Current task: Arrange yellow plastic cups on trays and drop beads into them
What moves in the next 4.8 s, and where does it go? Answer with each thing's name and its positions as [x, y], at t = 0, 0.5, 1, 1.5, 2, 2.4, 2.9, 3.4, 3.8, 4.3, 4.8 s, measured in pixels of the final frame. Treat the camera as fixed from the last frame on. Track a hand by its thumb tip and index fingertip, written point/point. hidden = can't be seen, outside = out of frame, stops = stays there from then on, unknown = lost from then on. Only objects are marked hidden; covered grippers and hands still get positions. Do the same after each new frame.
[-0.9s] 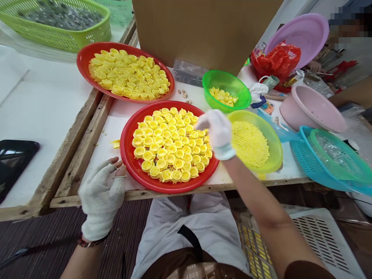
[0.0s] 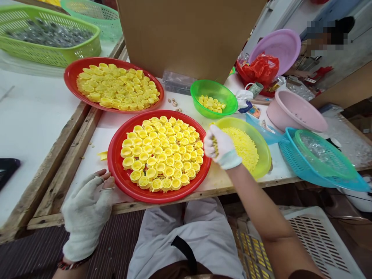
handful of yellow beads: [214, 145] [172, 148] [162, 118] [171, 126] [182, 130] [192, 134] [204, 138] [179, 137] [160, 136] [150, 117] hidden
right hand: [208, 125]/[211, 141] [172, 132]/[171, 142] [162, 102]/[161, 111] [167, 106]/[169, 120] [191, 131]/[185, 138] [220, 150]/[222, 152] [202, 119]/[203, 132] unknown

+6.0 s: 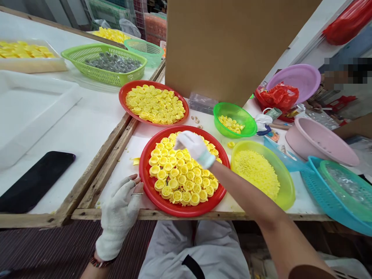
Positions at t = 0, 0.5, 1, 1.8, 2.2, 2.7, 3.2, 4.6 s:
yellow plastic cup: [136, 161] [136, 161] [134, 182] [136, 188] stops
handful of yellow beads: hidden hidden [215, 152] [172, 138] [161, 137] [162, 146] hidden [183, 145]
left hand: [142, 186]/[141, 180] [137, 174]/[136, 164] [135, 179]/[135, 176] [128, 181]/[128, 178] [129, 180]/[129, 178] [131, 180]/[129, 179] [132, 180]/[129, 177] [135, 180]/[130, 177]
right hand: [181, 136]/[179, 144] [237, 173]/[241, 176] [213, 135]/[213, 145] [172, 122]/[172, 132] [159, 126]/[160, 131] [158, 135]/[158, 144] [171, 136]/[172, 149] [186, 127]/[183, 138]

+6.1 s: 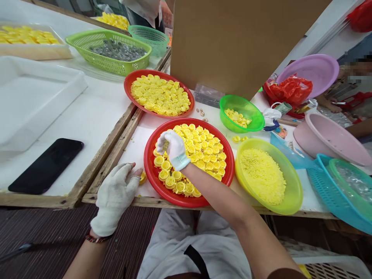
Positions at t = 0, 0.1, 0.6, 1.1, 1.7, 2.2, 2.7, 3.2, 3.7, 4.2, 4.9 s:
handful of yellow beads: [166, 145] [163, 146] hidden hidden [201, 157] [180, 159] [168, 150] [165, 142] [179, 135] [204, 134] hidden
right hand: [165, 136]/[163, 139] [163, 137]/[159, 139] [179, 148]/[170, 148] [241, 169]/[245, 175] [201, 139]/[199, 151] [182, 146]/[179, 154] [170, 134]/[168, 143] [165, 126]/[164, 136] [180, 119]/[179, 128] [209, 119]/[205, 129] [226, 136]/[224, 146]

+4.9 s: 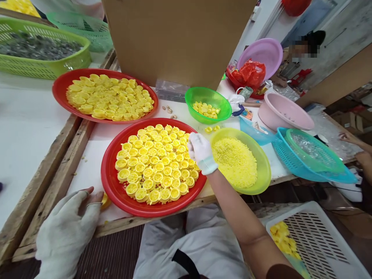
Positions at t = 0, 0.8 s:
right hand: [191, 131]/[191, 142] [187, 180]/[187, 185]

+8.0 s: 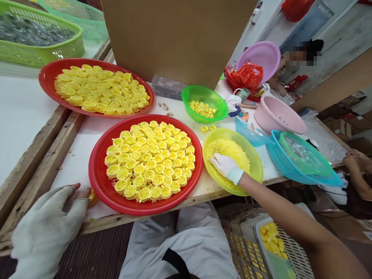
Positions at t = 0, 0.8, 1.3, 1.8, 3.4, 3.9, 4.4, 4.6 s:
handful of yellow beads: hidden [187, 134] [173, 135] [183, 112] hidden hidden hidden hidden
left hand: [86, 191]/[79, 186] [86, 189]/[78, 186] [84, 191]/[78, 188] [75, 193]/[78, 189] unknown
right hand: [209, 161]/[217, 163] [189, 110]/[186, 125] [170, 113]/[168, 130] [185, 92]/[181, 107] [181, 96]/[180, 106] [173, 101]/[173, 110] [207, 162]/[216, 166] [213, 152]/[221, 159]

